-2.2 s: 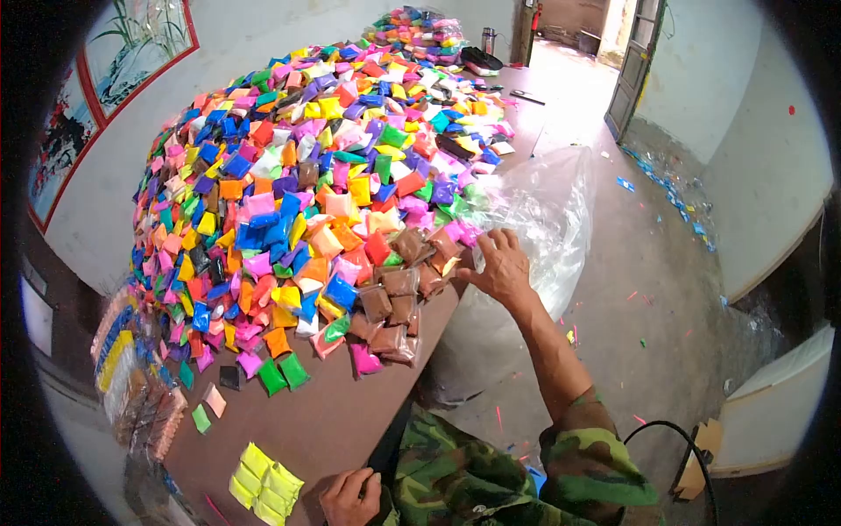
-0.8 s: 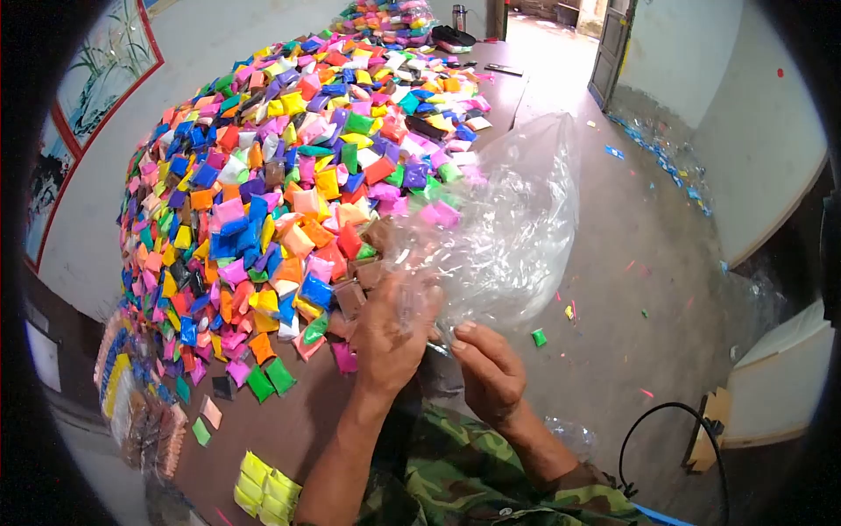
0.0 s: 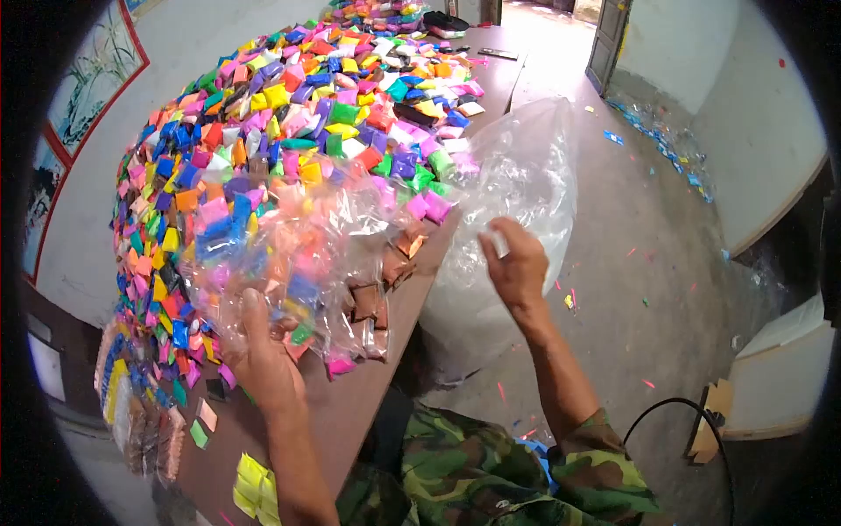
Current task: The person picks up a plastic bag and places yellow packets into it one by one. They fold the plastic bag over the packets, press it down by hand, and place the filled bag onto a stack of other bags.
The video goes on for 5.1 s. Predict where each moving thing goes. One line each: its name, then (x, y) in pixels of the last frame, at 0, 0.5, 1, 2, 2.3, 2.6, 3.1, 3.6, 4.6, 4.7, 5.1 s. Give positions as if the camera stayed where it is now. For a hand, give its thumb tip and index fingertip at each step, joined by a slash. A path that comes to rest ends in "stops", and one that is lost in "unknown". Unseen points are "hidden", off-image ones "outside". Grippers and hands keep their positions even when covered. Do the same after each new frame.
clear plastic bag: (296, 256) (499, 210) (434, 333) (303, 436) (268, 418) (297, 439) (303, 450) (304, 446) (307, 430) (307, 426) (313, 424)
left hand: (249, 295)/(238, 278) (429, 248)/(384, 210) (407, 363)/(389, 325) (272, 480)/(263, 468) (312, 475)/(306, 457) (352, 475)/(343, 455) (356, 465)/(334, 441) (327, 445)/(321, 436) (289, 427)/(254, 416) (288, 428)/(251, 416) (295, 432)/(254, 417)
right hand: (482, 236)/(493, 217) (592, 264)/(573, 252) (460, 341)/(431, 339) (368, 378)/(354, 376) (340, 395)/(343, 345) (327, 430)/(320, 369) (339, 416)/(331, 401) (353, 407)/(343, 401) (379, 405)/(363, 399) (376, 402)/(364, 391) (365, 397)/(374, 371)

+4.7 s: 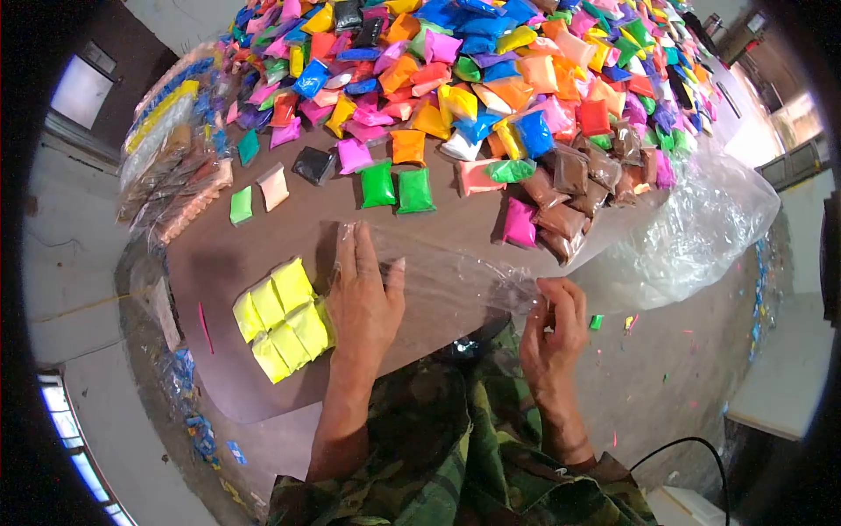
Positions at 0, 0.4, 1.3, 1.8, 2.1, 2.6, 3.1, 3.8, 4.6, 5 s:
clear plastic bag: (436, 279) (444, 280) (446, 276) (453, 279) (451, 281) (446, 290) (456, 289) (414, 262) (365, 276) (354, 249)
left hand: (395, 264)/(357, 223) (403, 274)/(365, 226) (402, 287)/(364, 239) (409, 287)/(369, 240) (417, 299)/(401, 270) (398, 299)/(397, 267) (399, 306)/(413, 274) (373, 287)/(363, 258) (433, 337)/(402, 308) (417, 279)/(397, 288)
right hand: (540, 302)/(544, 284) (531, 290)/(555, 269) (547, 274)/(561, 251) (562, 269)/(567, 257) (545, 273)/(573, 250) (535, 287)/(565, 247) (541, 284)/(579, 231) (446, 373)/(494, 278) (434, 348)/(446, 264) (420, 345)/(453, 247)

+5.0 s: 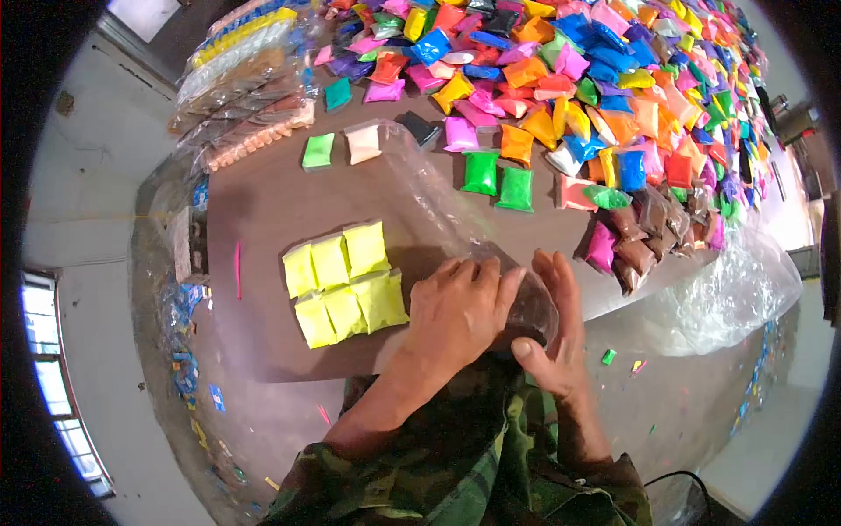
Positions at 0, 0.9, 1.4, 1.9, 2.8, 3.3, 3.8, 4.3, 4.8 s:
clear plastic bag: (460, 230) (440, 197) (451, 234) (452, 236) (460, 242) (452, 217) (444, 231) (441, 232) (442, 238)
yellow packets: (381, 300) (381, 300) (381, 300) (389, 306) (382, 272) (502, 247) (528, 275) (524, 280) (514, 279)
left hand: (517, 276)/(489, 280) (481, 285)/(479, 262) (362, 300)/(351, 274) (389, 310)/(371, 277) (383, 300)/(369, 267) (507, 255)/(491, 230) (527, 298)/(527, 258) (512, 308)/(519, 256) (383, 327)/(372, 292)
right hand: (512, 341)/(556, 254) (534, 272)/(548, 239) (527, 273)/(548, 239) (526, 272)/(545, 240) (525, 275)/(543, 240) (536, 275)/(539, 243) (544, 277)/(537, 246) (539, 277)/(532, 248) (519, 272)/(525, 247)

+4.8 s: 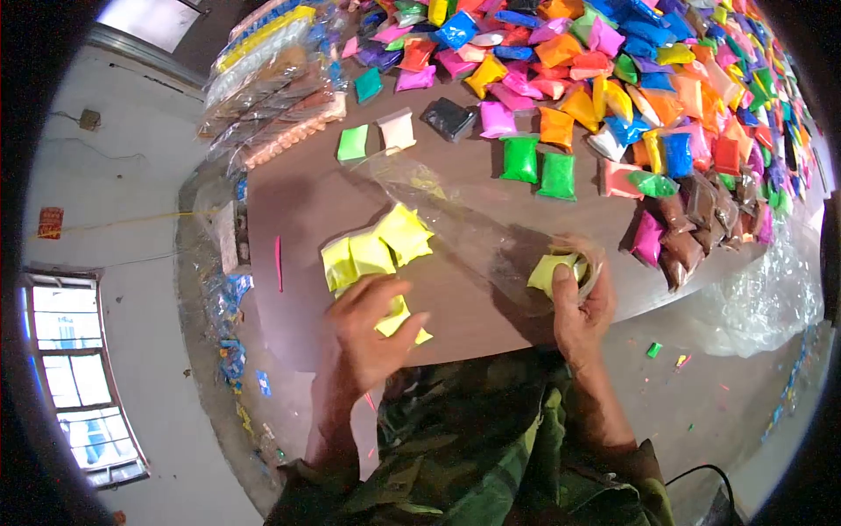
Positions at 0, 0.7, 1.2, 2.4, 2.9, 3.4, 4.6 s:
clear plastic bag: (480, 230) (475, 237) (475, 237) (485, 227) (471, 213) (476, 205) (479, 218)
yellow packets: (401, 322) (394, 309) (392, 307) (507, 252) (526, 262) stops
left hand: (418, 322)/(407, 286) (399, 325)/(383, 294) (392, 326)/(376, 285) (511, 271)/(485, 225) (533, 281)/(518, 231) (535, 283)/(523, 236) (352, 317)/(338, 303)

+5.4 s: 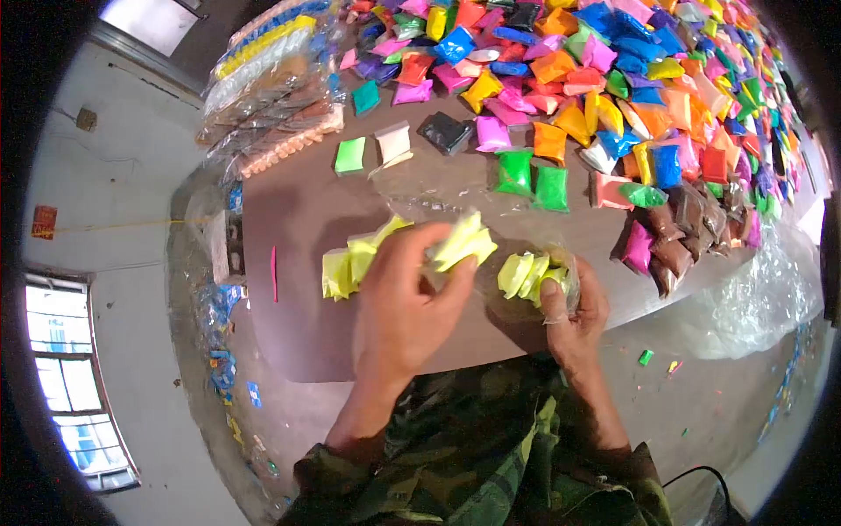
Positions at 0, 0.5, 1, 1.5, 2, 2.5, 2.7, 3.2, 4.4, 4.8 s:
yellow packets: (463, 243) (500, 259) stops
yellow packets: (336, 275) (336, 275) (359, 266) (345, 290) (353, 299) (465, 240) stops
yellow packets: (364, 259) (364, 259) (364, 259) (364, 259) (364, 259) (364, 259) (364, 259) (373, 263) (369, 298) (380, 300)
left hand: (463, 263)/(439, 230) (503, 285)/(490, 243) (374, 271)/(359, 251) (331, 287)/(328, 266) (342, 305)/(323, 276) (470, 254)/(454, 226) (470, 259)/(455, 236) (378, 259)/(367, 237) (358, 303)/(346, 289) (368, 309)/(353, 296)

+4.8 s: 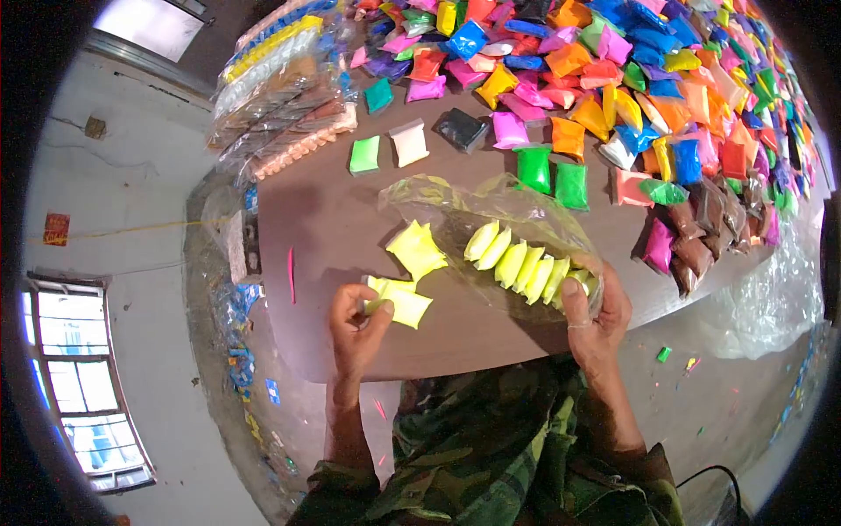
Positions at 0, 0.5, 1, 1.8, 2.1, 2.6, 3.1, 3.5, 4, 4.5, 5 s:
clear plastic bag: (497, 239) (497, 237) (500, 239) (498, 235) (496, 234) (498, 234) (497, 240) (491, 250) (496, 257) (498, 255) (501, 249)
yellow packets: (398, 301) (440, 221) (466, 226) (459, 230) (459, 231) (463, 230) (463, 234) (463, 238) stops
yellow packets: (417, 250) (417, 250) (417, 250) (425, 258) (414, 272) (437, 210) (440, 213) (441, 221) (447, 229) (443, 231) (435, 234)
left hand: (387, 310)/(371, 298) (437, 230)/(399, 199) (465, 243)/(450, 213) (407, 261)/(396, 237) (402, 279)/(388, 262) (434, 228)/(414, 203) (429, 232)/(420, 210) (437, 237)/(428, 214) (436, 256)/(431, 223) (422, 276)/(423, 259) (416, 264)/(416, 257)
right hand: (567, 283)/(575, 260) (566, 285)/(573, 264) (569, 283)/(573, 262) (569, 282)/(574, 261) (569, 282)/(573, 263) (568, 283)/(573, 262) (567, 286)/(574, 263) (568, 285)/(574, 260) (579, 283)/(581, 257) (578, 281)/(578, 256) (582, 272)/(581, 250)

